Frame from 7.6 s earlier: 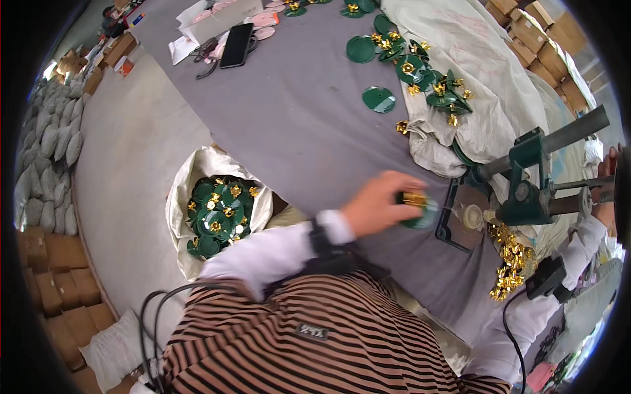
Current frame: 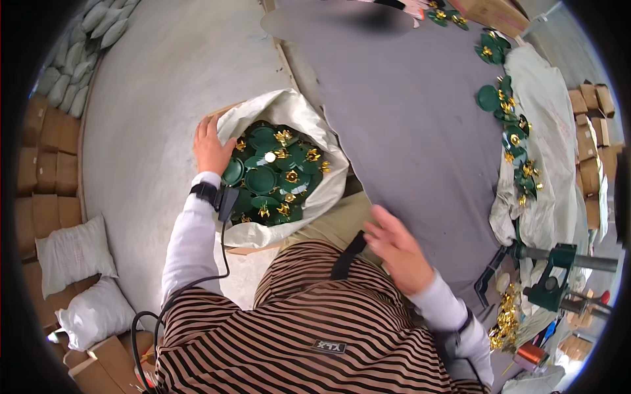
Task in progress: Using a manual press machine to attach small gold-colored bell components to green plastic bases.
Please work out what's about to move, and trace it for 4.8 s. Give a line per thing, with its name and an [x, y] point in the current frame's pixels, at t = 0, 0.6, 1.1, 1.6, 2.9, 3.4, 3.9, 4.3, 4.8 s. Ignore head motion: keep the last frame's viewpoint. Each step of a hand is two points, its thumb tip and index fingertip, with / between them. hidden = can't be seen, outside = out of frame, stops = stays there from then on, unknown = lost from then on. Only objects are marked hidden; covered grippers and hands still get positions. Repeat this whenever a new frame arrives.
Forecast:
white woven sack of green bases: [279, 169] [259, 168] [252, 155] [257, 167] [267, 172] [260, 167] [277, 151] [254, 92] [329, 56]
left hand: [231, 141]/[216, 118] [182, 124]/[180, 126] [292, 194]/[302, 164] [249, 199]/[246, 185] [198, 138]/[192, 139] [186, 97]/[178, 89] [257, 250]/[253, 244] [404, 90]/[408, 72] [491, 90]/[490, 80]
right hand: [387, 242]/[394, 211] [325, 187]/[325, 184] [331, 190]/[329, 188] [331, 193]/[330, 188] [321, 169]/[335, 172] [324, 157]/[332, 171] [313, 187]/[322, 191] [342, 164]/[351, 168] [322, 158]/[316, 142]

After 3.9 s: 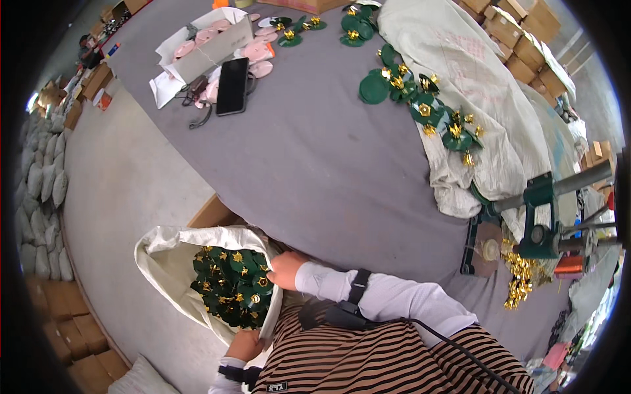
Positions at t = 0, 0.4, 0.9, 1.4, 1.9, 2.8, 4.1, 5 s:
white woven sack of green bases: [217, 281] [191, 279] [163, 262] stops
green base with gold bell: [352, 37] [352, 37] [352, 37] [352, 37] [348, 40] [356, 73] stops
green base with gold bell: hidden hidden hidden hidden hidden [349, 20] [349, 20] [359, 32]
left hand: [264, 339]/[258, 336] [276, 161]/[270, 141] [369, 78]/[364, 65] [385, 58]/[376, 53] [368, 29]/[354, 19] [291, 12]/[278, 10] [356, 33]/[349, 41] [360, 39]/[348, 43]
right hand: [268, 277]/[279, 273] [266, 262]/[276, 260] [249, 267]/[241, 253] [241, 275]/[240, 270] [293, 267]/[285, 267] [258, 219]/[249, 219] [272, 208]/[261, 208] [294, 176]/[287, 172]

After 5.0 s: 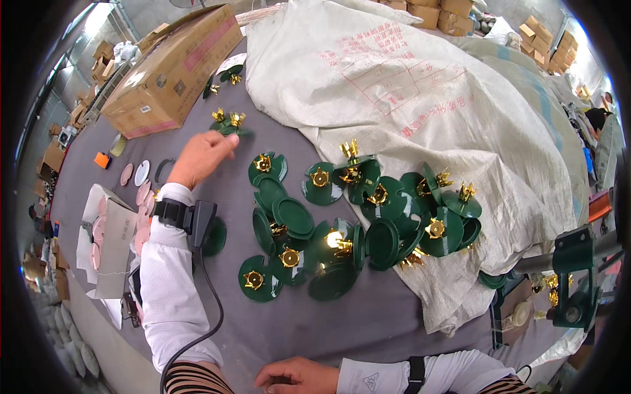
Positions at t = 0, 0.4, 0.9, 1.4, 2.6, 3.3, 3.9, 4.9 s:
pile of green bases with gold bells: [355, 219] [355, 219] [355, 219] [355, 219] [341, 258] [349, 279] [363, 286] [363, 286]
green base with gold bell: hidden hidden hidden hidden hidden hidden [446, 292] [512, 305]
green base with gold bell: [163, 199] [163, 199] [163, 199] [233, 211] hidden hidden hidden hidden
left hand: [235, 135]/[229, 146] [252, 125]/[247, 121] [266, 196]/[268, 177] [185, 204]/[191, 198] [359, 218]/[342, 207] [280, 247]/[275, 225] [437, 291]/[436, 283] [509, 307]/[504, 295]
right hand: [271, 392]/[263, 385] [269, 393]/[260, 386] [274, 385]/[267, 382] [272, 385]/[264, 382] [415, 269]/[419, 216] [467, 275]/[451, 251] [521, 355]/[520, 352] unknown

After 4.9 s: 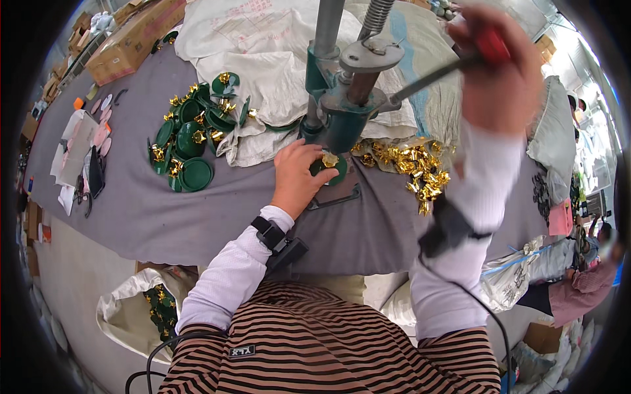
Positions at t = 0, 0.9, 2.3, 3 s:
press lever with red knob: [446, 72] [409, 25] [437, 84] [424, 38]
green base with gold bell: [331, 167] [262, 208] [255, 209] [255, 209]
green base with gold bell: [194, 174] [194, 174] [337, 168] [327, 169]
left hand: [333, 173]/[321, 156] [264, 213]/[257, 195] [338, 173]/[324, 135] [330, 167]/[316, 136]
right hand: [497, 27]/[473, 16] outside [518, 42]/[500, 34] outside

